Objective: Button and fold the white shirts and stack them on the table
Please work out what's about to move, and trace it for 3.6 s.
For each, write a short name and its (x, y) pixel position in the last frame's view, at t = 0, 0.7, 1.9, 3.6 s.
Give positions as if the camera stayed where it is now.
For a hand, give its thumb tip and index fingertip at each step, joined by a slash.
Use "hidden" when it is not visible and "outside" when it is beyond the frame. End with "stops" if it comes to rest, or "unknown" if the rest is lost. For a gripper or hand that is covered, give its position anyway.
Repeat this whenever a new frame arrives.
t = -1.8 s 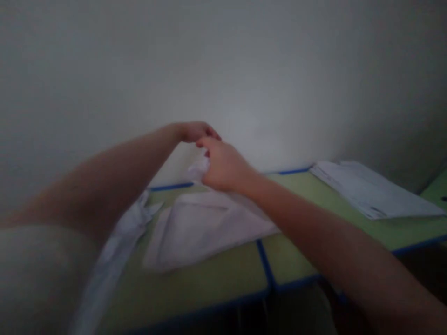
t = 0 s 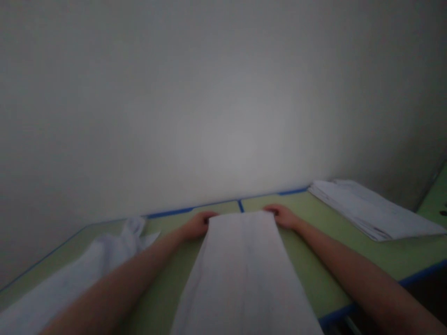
white collared shirt: (243, 274) (243, 265) (241, 277) (231, 298)
left hand: (218, 226)/(223, 220) (214, 221)/(218, 216) (221, 224)/(221, 211) outside/(174, 322)
right hand: (268, 219)/(262, 211) (262, 213)/(258, 210) (253, 220)/(254, 209) unknown

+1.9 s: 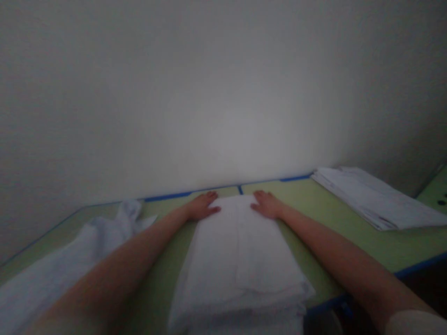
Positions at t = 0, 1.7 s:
white collared shirt: (239, 261) (229, 286)
left hand: (219, 210)/(219, 197) (161, 331)/(168, 309)

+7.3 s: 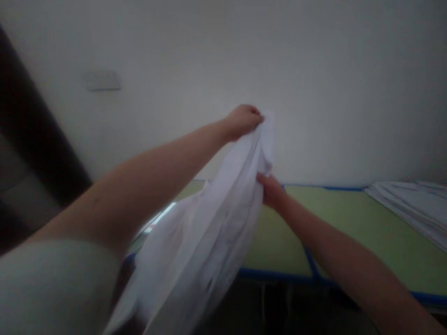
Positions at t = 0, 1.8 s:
white collared shirt: (206, 237) (273, 256)
left hand: (265, 116)/(262, 116) (276, 170)/(279, 175)
right hand: (255, 175)/(248, 168) (281, 170)/(281, 166)

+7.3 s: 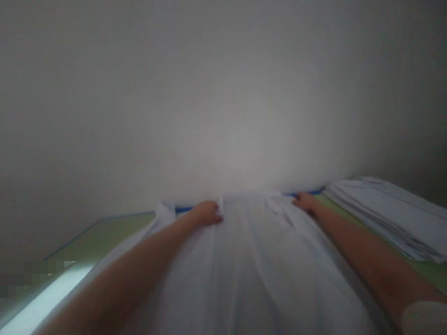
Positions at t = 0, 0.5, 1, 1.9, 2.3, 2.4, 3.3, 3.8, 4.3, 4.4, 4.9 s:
white collared shirt: (255, 274) (257, 272) (250, 283) (247, 276) (248, 279) (248, 279) (247, 283) stops
left hand: (220, 220)/(218, 210) (232, 177)/(231, 179) unknown

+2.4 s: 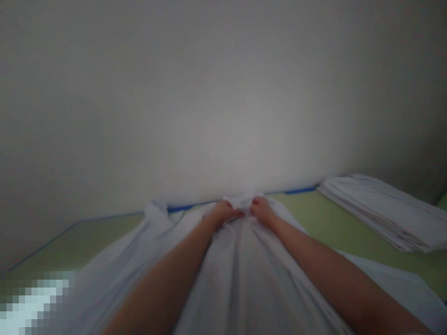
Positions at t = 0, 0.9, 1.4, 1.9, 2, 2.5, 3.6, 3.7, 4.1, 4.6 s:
white collared shirt: (250, 281) (250, 285) (249, 284) (249, 285) (249, 285) (250, 285) (249, 287) stops
left hand: (242, 213)/(235, 212) (236, 199)/(234, 202) (240, 198)/(239, 202) (241, 200)/(242, 202) (242, 201)/(243, 202) (243, 204)/(245, 201) (245, 207)/(246, 207) (245, 206)/(246, 206) stops
right hand: (252, 207)/(250, 211) (253, 205)/(249, 197) (248, 201)/(246, 200) (247, 202)/(246, 206) (247, 202)/(246, 207) (247, 205)/(246, 208) (248, 206)/(246, 209) stops

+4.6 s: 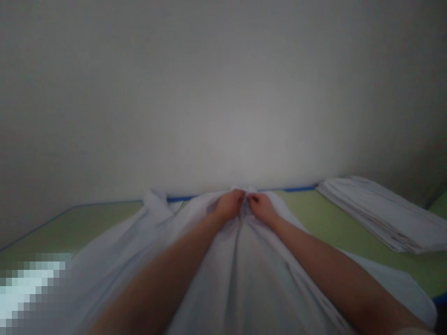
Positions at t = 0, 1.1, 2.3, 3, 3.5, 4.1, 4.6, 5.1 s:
left hand: (244, 199)/(245, 196) (244, 202)/(247, 202) (245, 199)/(246, 197) (247, 201)/(245, 195) (244, 197)/(243, 192) (240, 202)/(236, 198) (242, 209)/(239, 210) (251, 206)/(247, 206)

